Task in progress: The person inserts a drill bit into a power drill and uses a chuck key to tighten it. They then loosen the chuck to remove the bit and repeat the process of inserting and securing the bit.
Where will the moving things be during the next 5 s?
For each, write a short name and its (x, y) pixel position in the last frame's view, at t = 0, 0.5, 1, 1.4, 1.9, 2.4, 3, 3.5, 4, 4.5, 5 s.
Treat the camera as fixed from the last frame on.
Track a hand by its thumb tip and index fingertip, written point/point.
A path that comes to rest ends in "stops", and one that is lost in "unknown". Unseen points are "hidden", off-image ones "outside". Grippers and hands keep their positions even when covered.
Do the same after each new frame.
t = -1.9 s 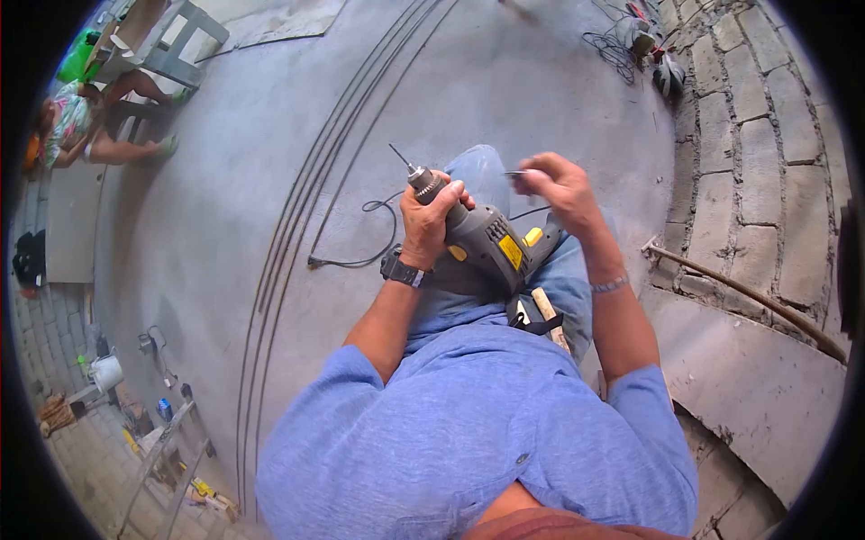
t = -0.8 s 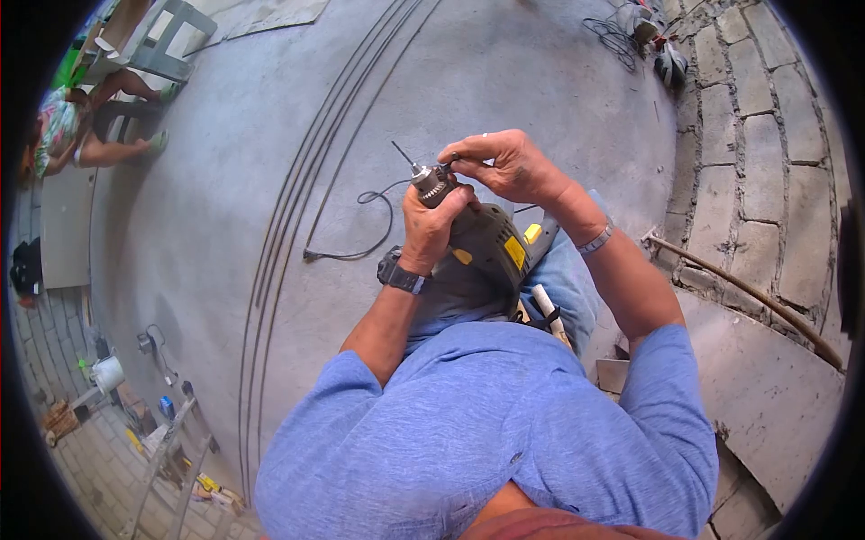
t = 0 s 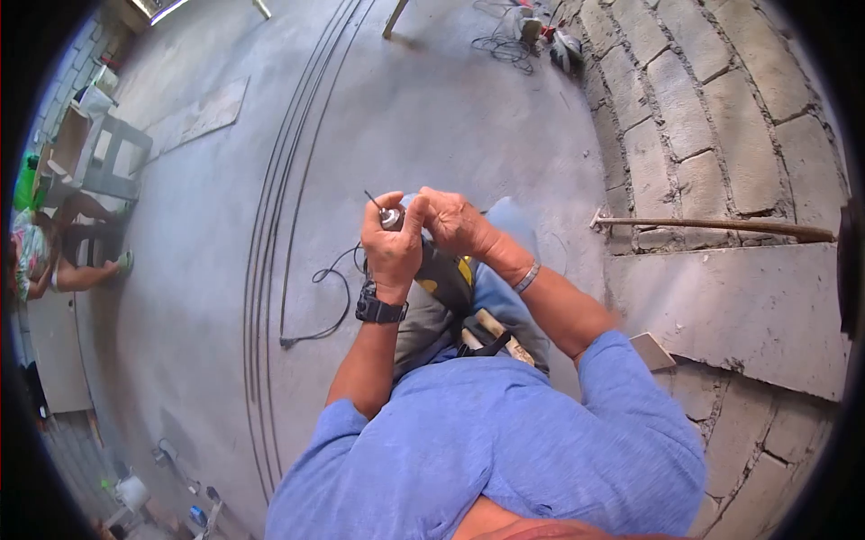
gray and yellow power drill: (441, 274) (483, 277) (478, 282) (474, 289) (471, 293) (470, 280) (476, 290) (474, 286) (477, 273) stops
metal chuck key: hidden hidden hidden hidden hidden hidden hidden hidden (532, 213) (519, 212) (501, 212)
left hand: (418, 202)/(401, 200) (498, 185)/(468, 184) (511, 196)/(484, 197) (516, 198)/(486, 207) (524, 200)/(494, 210) (510, 197)/(486, 202) (512, 188)/(501, 206) (492, 207)/(498, 190) (455, 176)/(485, 188) (493, 201)/(479, 185) (456, 196)/(470, 184)
right hand: (414, 209)/(421, 210) (484, 196)/(480, 204) (500, 206)/(487, 211) (509, 213)/(492, 211) (504, 209)/(492, 213) (507, 205)/(503, 218) (515, 214)/(510, 216) (514, 215)/(512, 217) (545, 206)/(534, 209) (528, 213)/(521, 209) (510, 207)/(501, 205)

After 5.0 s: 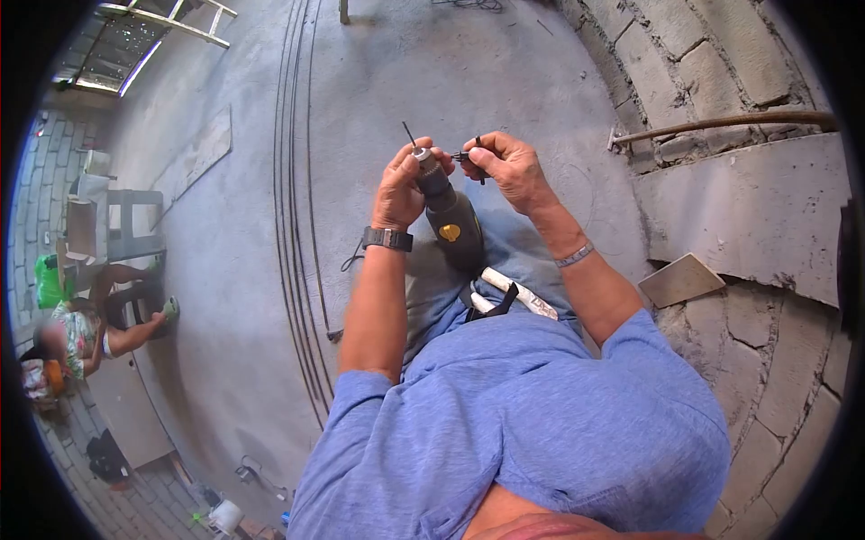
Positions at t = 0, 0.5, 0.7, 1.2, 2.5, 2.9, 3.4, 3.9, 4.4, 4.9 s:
gray and yellow power drill: (456, 227) (458, 226) (457, 227) (458, 226) (457, 228) (460, 236) (464, 235) (464, 234) (467, 241) (465, 230)
left hand: (412, 156)/(429, 140) (423, 151)/(431, 139) (422, 153)/(432, 141) (418, 150)/(437, 141) (454, 157)/(426, 145) (459, 151)/(419, 131) (471, 136)/(436, 131) (474, 134)/(448, 134) (492, 147)/(466, 138) (458, 137)/(458, 131)
right hand: (475, 151)/(467, 151) (465, 146)/(458, 147) (463, 154)/(456, 153) (460, 154)/(451, 149) (449, 160)/(452, 158) (444, 159)/(449, 158) (458, 145)/(462, 146) (461, 142)/(464, 143) (481, 154)/(488, 159) (475, 151)/(469, 148)

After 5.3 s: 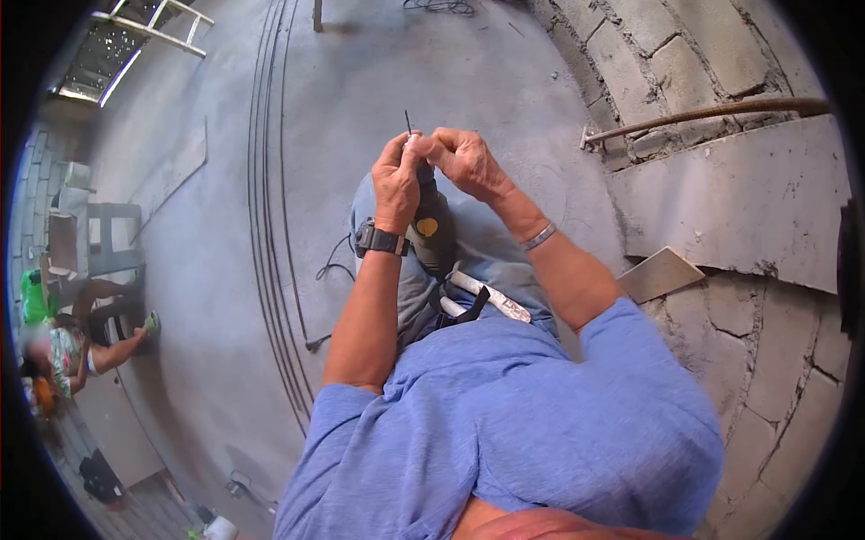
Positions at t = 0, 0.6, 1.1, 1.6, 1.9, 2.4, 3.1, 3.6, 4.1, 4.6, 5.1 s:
metal chuck key: hidden hidden hidden (460, 153) (447, 146) (439, 146) (438, 150) (429, 150) hidden hidden hidden
left hand: (417, 139)/(422, 134) (426, 139)/(432, 133) (394, 137)/(408, 134) (405, 142)/(405, 136) (403, 139)/(421, 135) (411, 134)/(423, 134) (401, 136)/(421, 137) (401, 137)/(418, 137) (440, 146)/(417, 127) (439, 140)/(412, 136) (436, 144)/(411, 141)
right hand: (417, 150)/(426, 162) (431, 136)/(430, 156) (476, 139)/(477, 152) (464, 150)/(455, 148) (451, 141)/(441, 136) (447, 144)/(443, 141) (446, 148)/(444, 145) (435, 152)/(431, 142) (430, 147)/(435, 146) (425, 146)/(433, 148) (419, 150)/(430, 155)

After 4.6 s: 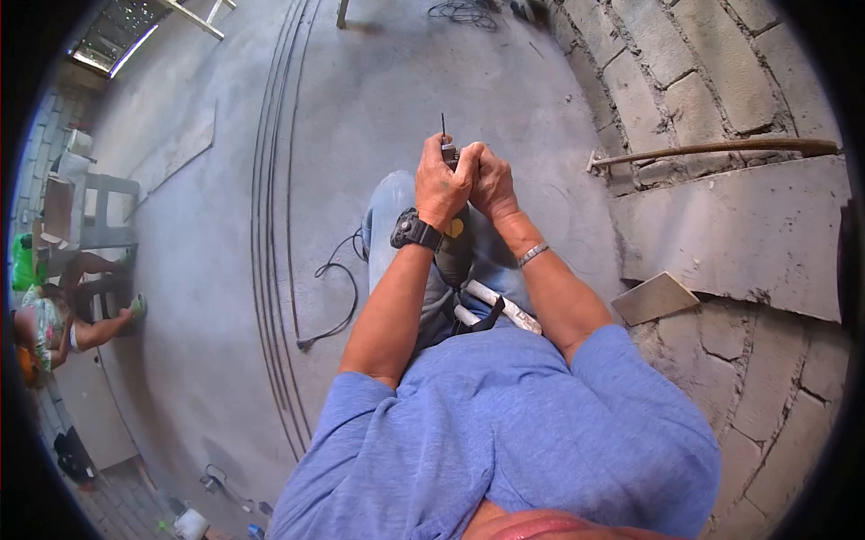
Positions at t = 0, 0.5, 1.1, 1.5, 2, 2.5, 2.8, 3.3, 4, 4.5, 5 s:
gray and yellow power drill: (454, 240) (453, 251) (453, 248) (453, 243) (457, 239) (453, 243) (449, 237) (447, 236) (388, 249) (368, 277) (390, 267)
metal chuck key: hidden hidden hidden (463, 157) (470, 160) (478, 164) (560, 114) (540, 216) (524, 135) (486, 179) (523, 194)
left hand: (477, 148)/(447, 141) (476, 151)/(447, 145) (473, 152)/(451, 144) (474, 196)/(459, 187) (474, 198)/(462, 193) (478, 204)/(466, 195) (467, 195)/(456, 192) (465, 203)/(454, 195) (309, 238)/(338, 201) (298, 257)/(330, 236) (358, 198)/(326, 181)
right hand: (460, 152)/(467, 155) (456, 155)/(464, 162) (465, 155)/(471, 165) (462, 154)/(469, 151) (433, 149)/(454, 164) (477, 149)/(476, 168) (563, 108)/(559, 128) (548, 202)/(537, 199) (534, 133)/(523, 127) (480, 179)/(478, 183) (516, 191)/(514, 192)

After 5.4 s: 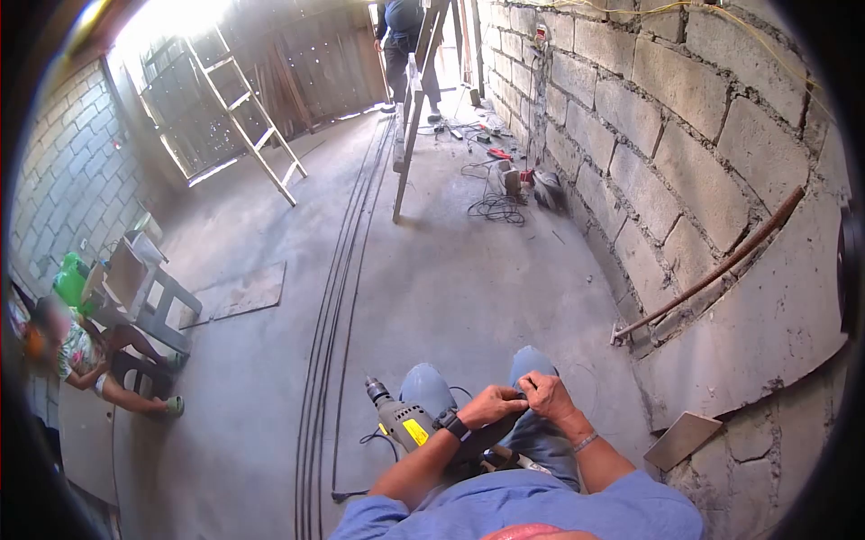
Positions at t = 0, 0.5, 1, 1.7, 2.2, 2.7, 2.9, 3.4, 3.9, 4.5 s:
gray and yellow power drill: (416, 431) (413, 430) (412, 427) (413, 430) (411, 428) (412, 429) (413, 427) (412, 429) (422, 431) (392, 427)
left hand: (525, 403)/(522, 402) (522, 396)/(521, 402) (515, 397)/(519, 403) (514, 398)/(523, 401) (511, 398)/(520, 401) (517, 399)/(524, 398) (517, 402)/(522, 400) (516, 383)/(517, 398) (376, 398)/(346, 389) (357, 415)/(382, 400)
right hand: (524, 386)/(523, 384) (530, 378)/(524, 372) (522, 394)/(525, 389) (524, 409)/(528, 405) (522, 410)/(526, 408) (521, 406)/(523, 389) (523, 412)/(524, 395) (519, 399)/(521, 396) (517, 398)/(521, 399) (464, 383)/(469, 381)

